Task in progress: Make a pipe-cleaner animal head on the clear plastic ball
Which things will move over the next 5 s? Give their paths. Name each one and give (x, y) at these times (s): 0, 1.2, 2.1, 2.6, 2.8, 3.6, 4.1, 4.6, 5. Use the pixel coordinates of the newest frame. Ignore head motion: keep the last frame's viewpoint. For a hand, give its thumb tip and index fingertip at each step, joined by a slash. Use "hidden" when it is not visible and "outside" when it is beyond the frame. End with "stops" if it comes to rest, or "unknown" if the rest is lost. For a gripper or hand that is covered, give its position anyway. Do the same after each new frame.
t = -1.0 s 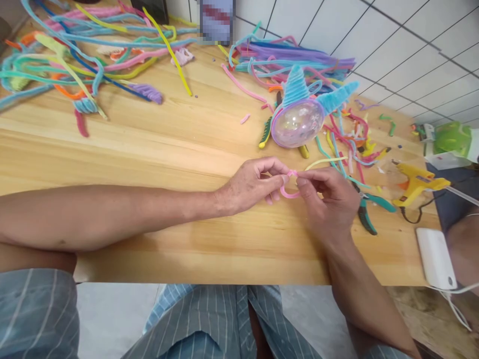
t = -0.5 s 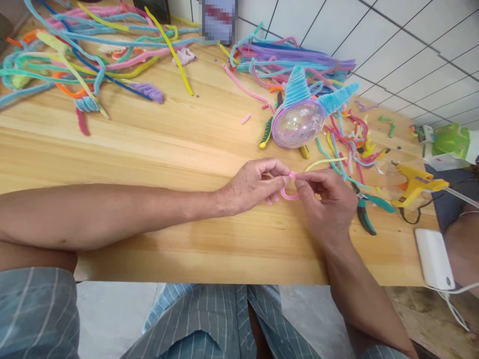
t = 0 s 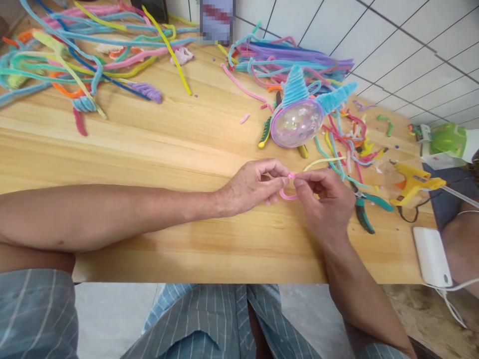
pink pipe-cleaner loop: (288, 186) (288, 190) (293, 191) (300, 189) (302, 190) (298, 195) (294, 194) (297, 178) (296, 165)
left hand: (299, 183)/(288, 183) (297, 188)/(286, 186) (291, 181)/(283, 188) (300, 182)/(284, 189) (304, 181)/(285, 183) (301, 191)/(289, 188) (304, 191)/(285, 193) (290, 174)/(279, 178) (288, 163)/(273, 167)
right hand: (297, 179)/(292, 178) (295, 182)/(294, 183) (292, 184)/(297, 175) (286, 188)/(289, 192) (288, 187)/(290, 192) (295, 183)/(297, 191) (292, 186)/(294, 193) (309, 173)/(305, 179) (318, 173)/(313, 164)

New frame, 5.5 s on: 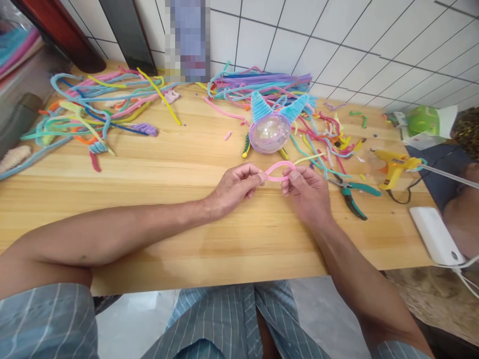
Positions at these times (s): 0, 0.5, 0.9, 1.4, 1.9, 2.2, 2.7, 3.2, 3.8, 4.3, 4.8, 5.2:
left hand: (269, 177)/(261, 183) (272, 184)/(265, 187) (273, 181)/(263, 184) (273, 182)/(264, 186) (275, 181)/(263, 187) (274, 183)/(264, 187) (278, 183)/(263, 187) (277, 183)/(262, 188) (278, 184)/(262, 188) (278, 183)/(263, 188) (271, 189)/(268, 185) (272, 187)/(267, 191)
right hand: (287, 170)/(284, 176) (291, 169)/(288, 181) (300, 165)/(301, 176) (304, 164)/(298, 174) (296, 180)/(305, 183) (306, 182)/(309, 182) (300, 182)/(308, 183) (301, 181)/(306, 182) (303, 180)/(307, 184) (299, 179)/(301, 182) (287, 182)/(289, 187) (277, 186)/(271, 187)

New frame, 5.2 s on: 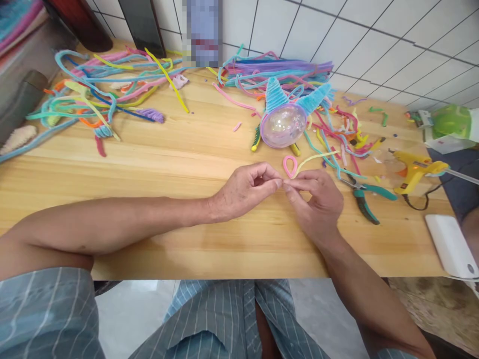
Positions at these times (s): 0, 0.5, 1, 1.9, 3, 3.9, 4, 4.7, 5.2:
pink pipe-cleaner loop: (290, 167) (290, 167) (289, 166) (288, 166) (289, 165) (277, 173) (282, 175) (282, 185) (285, 182)
left hand: (283, 183)/(277, 187) (279, 185)/(269, 187) (284, 181)/(274, 187) (281, 181)/(269, 189) (275, 175)/(274, 181) (278, 164)/(272, 172) (280, 172)/(274, 178) (283, 176)/(274, 183) (281, 172)/(271, 181)
right hand: (287, 183)/(282, 184) (282, 185)/(274, 186) (289, 181)/(283, 182) (292, 181)/(291, 184) (290, 171)/(291, 172) (278, 178)/(283, 180) (284, 173)/(286, 177) (278, 180)/(281, 184) (284, 175)/(286, 181)

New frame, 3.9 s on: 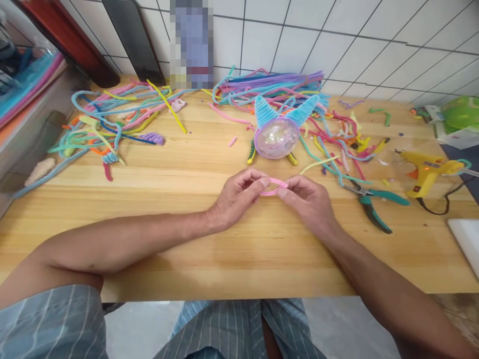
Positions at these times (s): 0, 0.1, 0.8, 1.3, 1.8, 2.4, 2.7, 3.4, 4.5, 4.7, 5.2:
pink pipe-cleaner loop: (272, 186) (277, 189) (278, 199) (281, 195) (285, 191) (287, 179) (287, 185) (274, 178) (285, 181) (280, 186) (277, 191)
left hand: (271, 178)/(267, 185) (275, 186)/(270, 192) (278, 190)/(271, 196) (275, 186)/(267, 195) (281, 187)/(270, 197) (280, 190)/(275, 197) (283, 192)/(278, 195) (273, 176)/(268, 183) (274, 190)/(267, 178) (272, 194)/(266, 181) (270, 201)/(267, 186)
right hand: (274, 191)/(280, 192) (278, 186)/(283, 189) (274, 194)/(278, 197) (280, 188)/(283, 194) (280, 190)/(282, 186) (287, 181)/(289, 180) (282, 185)/(280, 183) (285, 187)/(286, 196) (300, 183)/(300, 192) (297, 187)/(298, 196) (289, 191)/(290, 197)

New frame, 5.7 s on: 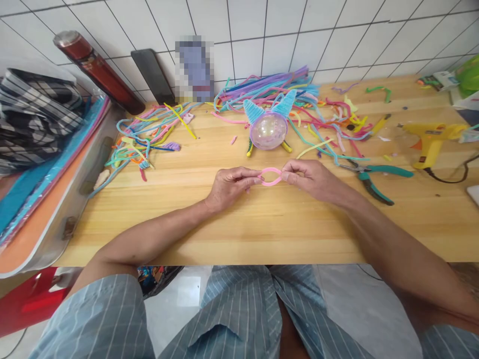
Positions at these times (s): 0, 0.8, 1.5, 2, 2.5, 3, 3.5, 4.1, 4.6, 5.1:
left hand: (264, 182)/(263, 175) (263, 183)/(260, 179) (264, 187)/(261, 183) (264, 185)/(261, 179) (261, 184)/(265, 174) (263, 186)/(264, 180) (261, 181)/(264, 172) (263, 176)/(259, 178) (266, 176)/(257, 184) (266, 176)/(257, 186)

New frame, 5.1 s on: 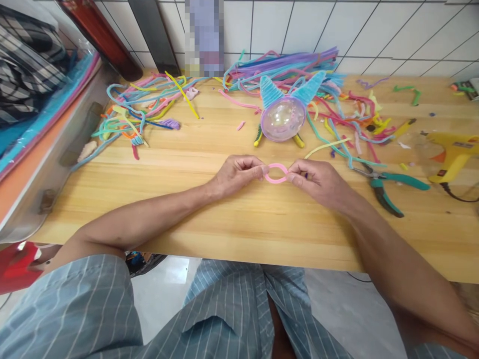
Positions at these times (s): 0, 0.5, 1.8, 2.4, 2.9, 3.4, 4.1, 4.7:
pink pipe-cleaner loop: (277, 174) (272, 178) (274, 171) (301, 133) (304, 114) (298, 120) (295, 121) (294, 120)
left hand: (275, 169)/(262, 179) (281, 171)/(258, 179) (273, 165)/(262, 180) (261, 153)/(258, 156) (272, 117)/(258, 97) unknown
right hand: (286, 176)/(291, 182) (284, 178)/(287, 184) (287, 172)/(291, 179) (312, 139)/(317, 147) (314, 120)/(318, 126) (310, 123)/(311, 129) (301, 120)/(306, 129) (300, 117)/(304, 127)

